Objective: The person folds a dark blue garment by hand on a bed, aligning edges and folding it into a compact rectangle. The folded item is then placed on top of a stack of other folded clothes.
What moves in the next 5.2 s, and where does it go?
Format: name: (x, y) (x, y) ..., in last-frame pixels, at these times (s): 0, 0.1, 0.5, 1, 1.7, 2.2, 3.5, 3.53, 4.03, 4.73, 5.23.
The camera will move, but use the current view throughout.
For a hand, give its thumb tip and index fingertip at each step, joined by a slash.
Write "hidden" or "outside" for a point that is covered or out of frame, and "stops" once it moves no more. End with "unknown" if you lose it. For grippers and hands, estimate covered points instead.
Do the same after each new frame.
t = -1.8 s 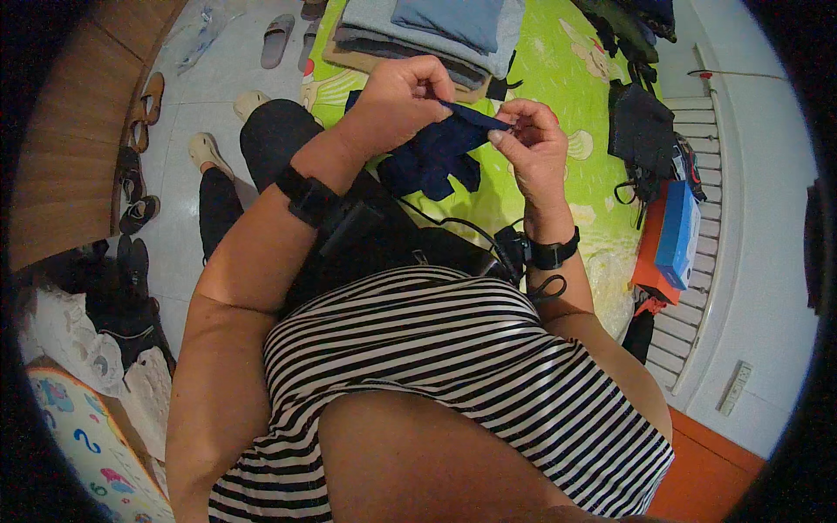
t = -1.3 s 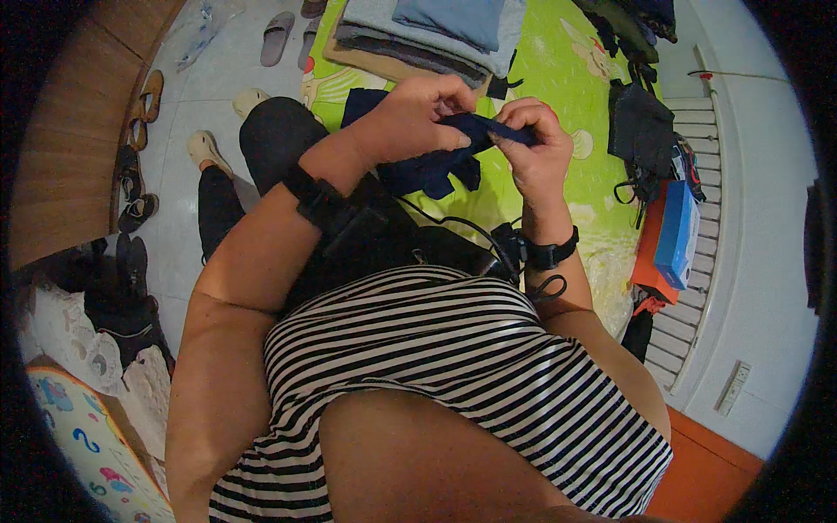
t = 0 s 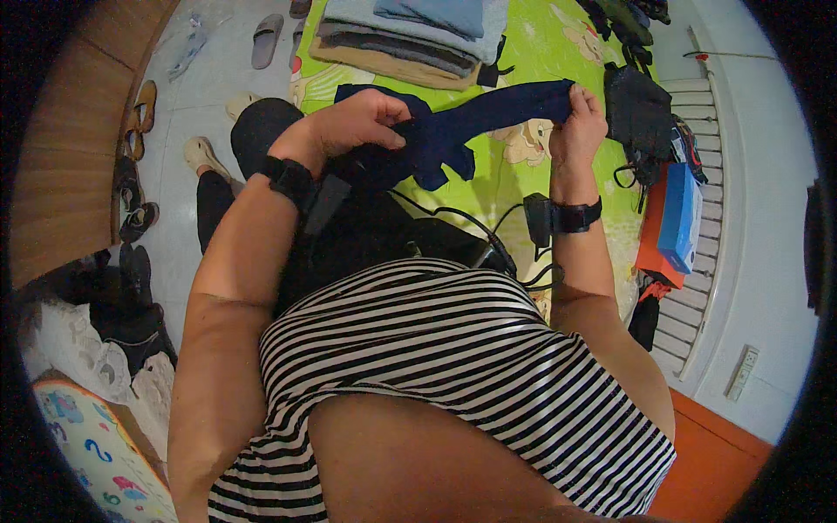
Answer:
dark blue sock: (460, 122) (447, 121) (418, 122) (435, 116) (455, 94) (425, 69) (467, 89) (468, 86) (467, 85) (447, 79) (455, 95)
left hand: (399, 147)/(403, 138) (400, 134)/(404, 126) (408, 102)/(413, 91) (426, 117)/(424, 105) (429, 74)/(444, 70) (407, 40)/(417, 36) (451, 76)/(460, 67) (451, 70)/(461, 63) (459, 66)/(475, 60) (431, 64)/(436, 56) (455, 87)/(456, 76)
right hand: (575, 86)/(572, 84) (551, 90)/(549, 87) (442, 149)/(438, 119) (446, 115)/(444, 110) (476, 76)/(467, 75) (446, 54)/(436, 49) (505, 73)/(480, 54) (505, 74)/(478, 54) (480, 81)/(481, 66) (461, 94)/(460, 67) (475, 85)/(463, 60)

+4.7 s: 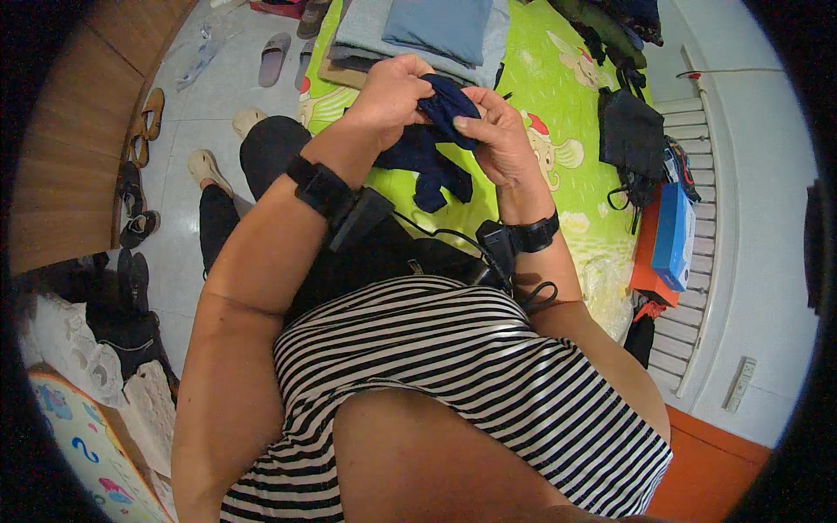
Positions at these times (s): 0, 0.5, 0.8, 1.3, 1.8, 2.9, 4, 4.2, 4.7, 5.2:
dark blue sock: (447, 106) (454, 122) (453, 120) (451, 116) (449, 112) (446, 124) (455, 132) (455, 118) (483, 99) (482, 105)
left hand: (432, 91)/(438, 84) (454, 114)/(455, 104) (438, 120)/(440, 109) (449, 103)/(454, 97) (428, 104)/(434, 96) (442, 92)/(447, 88) (475, 104)/(476, 109) (478, 115)/(476, 114) (449, 72)/(449, 77) (454, 78)/(455, 83)
right hand: (460, 120)/(459, 95) (473, 112)/(462, 88) (479, 108)/(464, 86) (455, 119)/(450, 100) (476, 106)/(462, 84) (476, 124)/(439, 103) (494, 141)/(445, 102) (524, 141)/(448, 87) (494, 107)/(475, 77) (487, 101)/(467, 78)

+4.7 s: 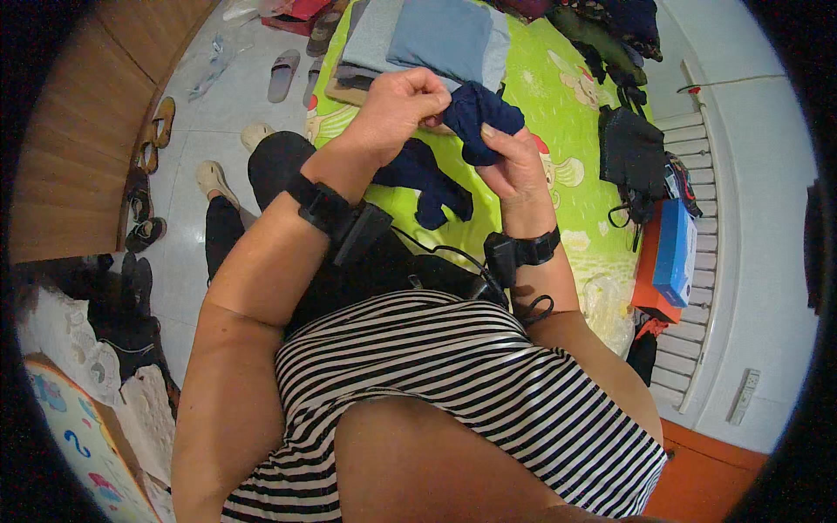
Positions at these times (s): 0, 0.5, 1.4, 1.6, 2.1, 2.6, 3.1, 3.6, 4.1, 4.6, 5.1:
dark blue sock: (480, 118) (477, 125) (489, 120) (489, 120) (480, 124) (483, 122) (483, 121) (467, 116) (425, 93) (401, 88) (410, 85)
left hand: (448, 92)/(448, 97) (452, 98)/(453, 103) (448, 92)/(447, 106) (462, 114)/(457, 117) (463, 124)/(458, 118) (439, 125)/(437, 121) (431, 124)/(427, 124) (435, 83)/(438, 86) (314, 29)/(323, 28) (254, 35)/(259, 33) (261, 40)/(265, 38)
right hand: (490, 125)/(472, 97) (483, 120)/(465, 98) (530, 117)/(491, 87) (527, 128)/(489, 87) (497, 131)/(482, 96) (508, 130)/(489, 92) (504, 123)/(492, 96) (482, 124)/(472, 97) (503, 125)/(492, 106) (518, 140)/(510, 129) (552, 124)/(545, 126)

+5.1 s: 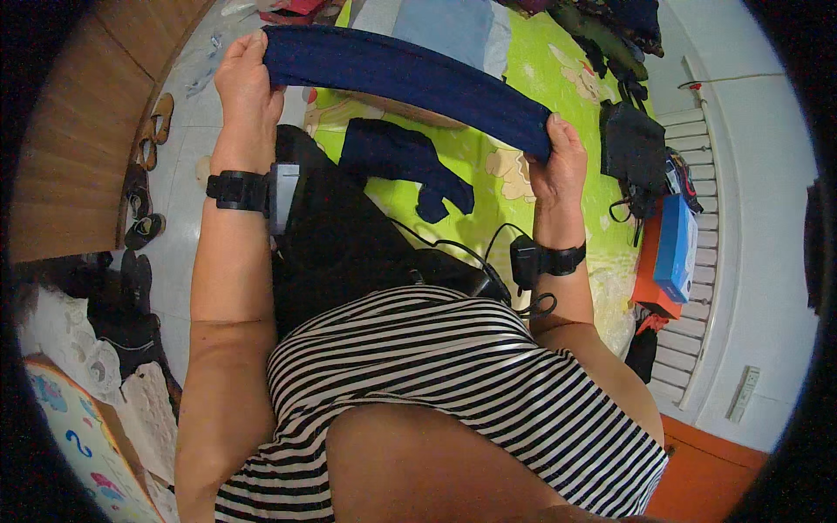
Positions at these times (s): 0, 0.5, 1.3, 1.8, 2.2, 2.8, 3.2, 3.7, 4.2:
dark blue sock: (412, 73) (438, 125) (456, 131) (432, 138) (421, 135) stops
dark blue sock: (412, 145) (412, 145) (412, 145) (412, 145) (402, 164) (428, 150) (420, 158) (401, 145) (395, 131)
left hand: (260, 33)/(265, 31) (353, 63)/(356, 62) (395, 97)/(394, 100) (379, 117)/(377, 116) (372, 113)/(373, 118) (366, 118)/(368, 113) (429, 145)/(443, 128) (386, 158)/(378, 152) (399, 94)/(401, 98)
right hand: (554, 117)/(547, 119) (555, 118)/(551, 117) (544, 149)/(547, 144) (471, 179)/(476, 180) (469, 174)/(471, 176) (505, 137)/(500, 116) (492, 131)/(480, 107) (575, 107)/(571, 105) (477, 128)/(480, 119)

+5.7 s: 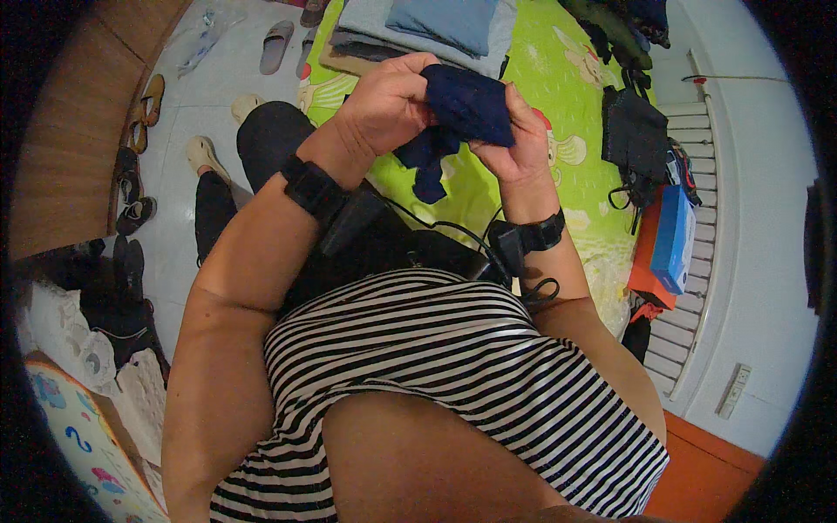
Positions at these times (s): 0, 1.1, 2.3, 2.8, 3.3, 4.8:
dark blue sock: (467, 105) (448, 104) (450, 110) (444, 108) (460, 111) (460, 105)
left hand: (437, 95)/(449, 87) (427, 75)/(435, 68) (452, 81)/(461, 68) (425, 87)/(432, 83) (465, 92)/(473, 79) (447, 111)/(448, 95)
right hand: (513, 84)/(479, 74) (462, 102)/(463, 91) (467, 95)/(470, 72) (465, 101)/(455, 76) (476, 101)/(474, 74) (478, 102)/(475, 75)

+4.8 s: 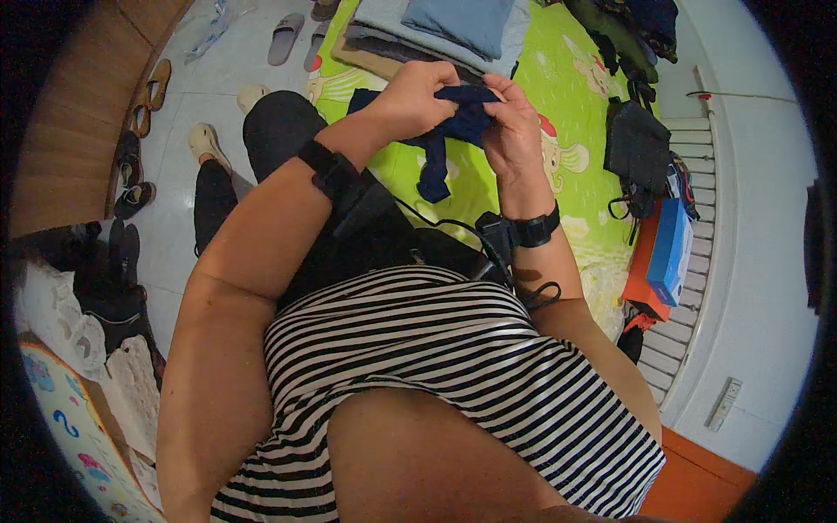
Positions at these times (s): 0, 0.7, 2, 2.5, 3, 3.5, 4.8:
dark blue sock: (468, 105) (461, 115) (447, 110) (467, 95) (469, 104) (456, 130) (500, 97)
left hand: (454, 110)/(456, 95) (462, 100)/(475, 87) (423, 95)/(422, 77) (462, 91)/(479, 78) (460, 91)/(458, 83) (468, 120)/(476, 110) (444, 49)/(456, 76)
right hand: (485, 103)/(484, 77) (468, 103)/(475, 86) (455, 119)/(459, 88) (466, 95)/(474, 83) (484, 102)/(464, 78) (505, 146)/(446, 106) (500, 118)/(490, 88)

